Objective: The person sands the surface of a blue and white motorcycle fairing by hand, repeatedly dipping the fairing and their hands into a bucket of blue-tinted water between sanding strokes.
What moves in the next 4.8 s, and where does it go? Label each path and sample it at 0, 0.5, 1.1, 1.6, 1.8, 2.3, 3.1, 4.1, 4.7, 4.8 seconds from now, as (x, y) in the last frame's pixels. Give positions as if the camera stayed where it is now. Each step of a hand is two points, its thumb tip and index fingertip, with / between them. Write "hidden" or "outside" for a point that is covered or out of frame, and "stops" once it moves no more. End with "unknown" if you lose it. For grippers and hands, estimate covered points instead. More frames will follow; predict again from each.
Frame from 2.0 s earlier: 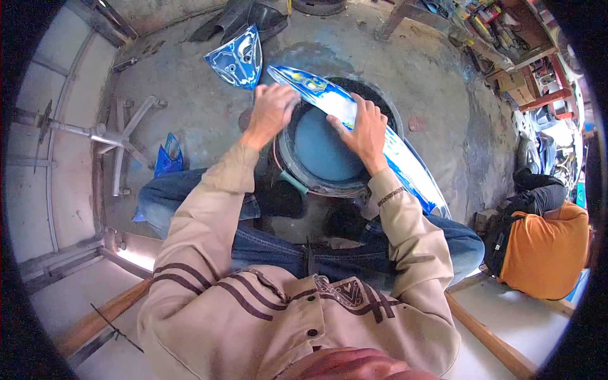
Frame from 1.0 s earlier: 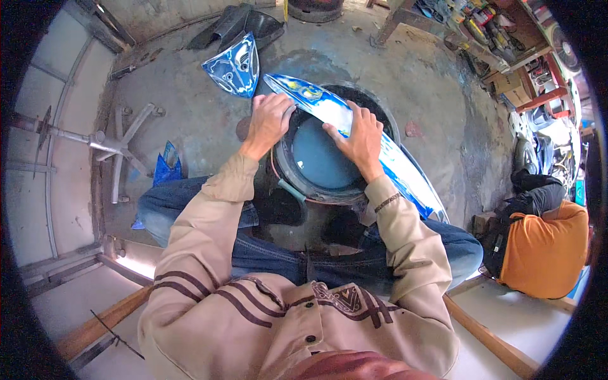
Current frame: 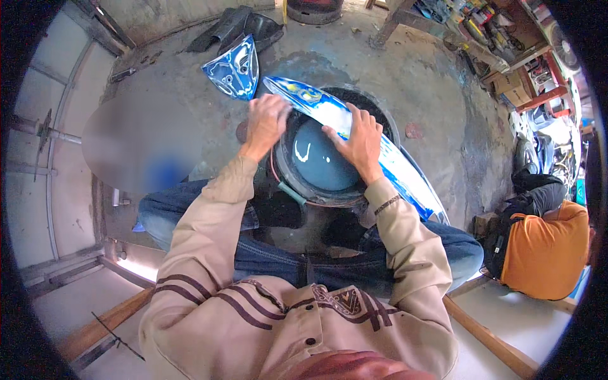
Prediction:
small piece of sandpaper: hidden hidden hidden hidden hidden (289, 113) hidden (305, 118) (313, 119) (308, 115)
left hand: (289, 107)/(288, 102) (289, 102)/(286, 98) (294, 109)/(293, 106) (290, 105)/(289, 102) (291, 107)/(290, 106) (293, 108)/(291, 105) (293, 108)/(292, 106) (306, 114)/(305, 109) (312, 121)/(312, 117) (305, 113)/(306, 108)

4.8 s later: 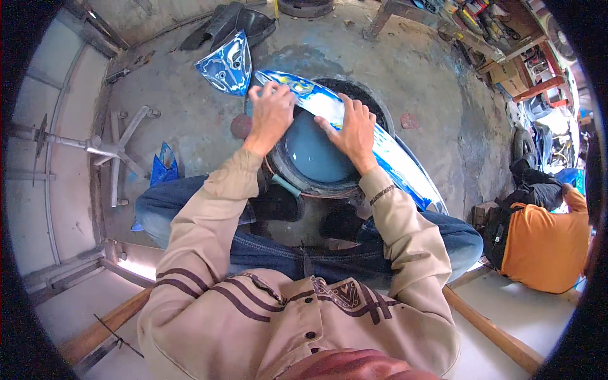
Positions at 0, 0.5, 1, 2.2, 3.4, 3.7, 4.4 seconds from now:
small piece of sandpaper: (300, 108) (276, 86) (282, 103) hidden hidden hidden hidden
left hand: (296, 106)/(298, 101) (286, 86)/(285, 83) (289, 104)/(290, 97) (292, 106)/(293, 100) (288, 103)/(288, 98) stops

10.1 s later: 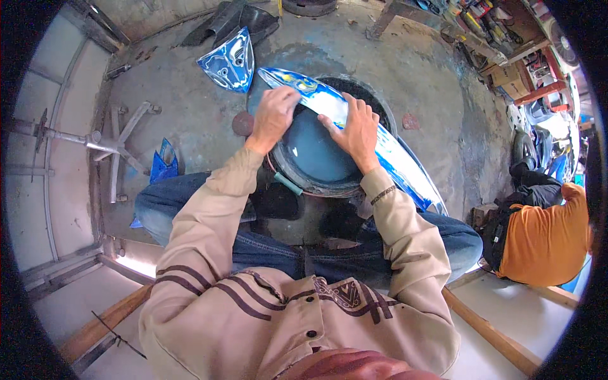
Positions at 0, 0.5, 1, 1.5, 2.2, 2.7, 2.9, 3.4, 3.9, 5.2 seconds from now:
left hand: (291, 98)/(295, 93) (286, 97)/(288, 91) (282, 93)/(285, 87) (280, 93)/(284, 87) (285, 97)/(289, 90) (286, 101)/(292, 94) (283, 99)/(289, 93) (283, 96)/(287, 91) (280, 92)/(285, 87) (290, 99)/(294, 94)

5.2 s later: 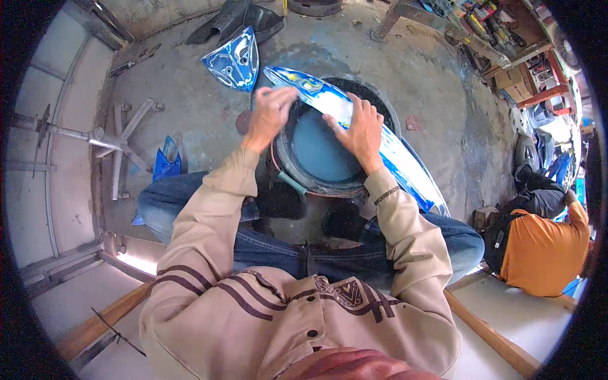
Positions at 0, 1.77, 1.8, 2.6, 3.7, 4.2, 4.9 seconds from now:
left hand: (292, 100)/(296, 94) (283, 94)/(287, 87) (285, 95)/(288, 89) (299, 108)/(305, 102) (304, 112)/(309, 105) (294, 99)/(298, 94) (303, 108)/(307, 101)

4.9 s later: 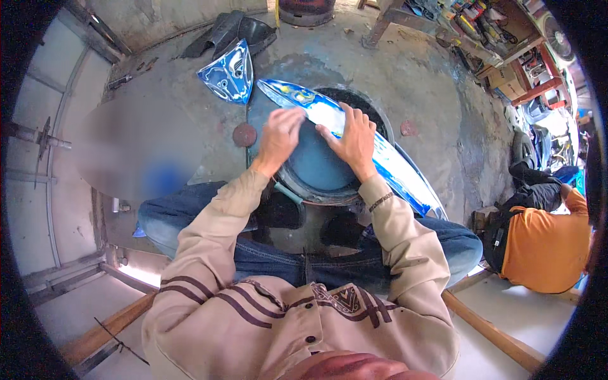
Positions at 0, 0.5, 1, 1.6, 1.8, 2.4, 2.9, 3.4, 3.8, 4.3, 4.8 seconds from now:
small piece of sandpaper: hidden hidden hidden hidden hidden hidden hidden hidden hidden (284, 117) (274, 102)
left hand: (299, 118)/(303, 112) (289, 112)/(292, 106) (301, 121)/(303, 114) (292, 115)/(296, 109) (286, 108)/(288, 103) (290, 113)/(293, 108) (289, 115)/(293, 109) (291, 114)/(296, 108) (290, 113)/(294, 107) (293, 116)/(295, 112) (277, 98)/(278, 95)

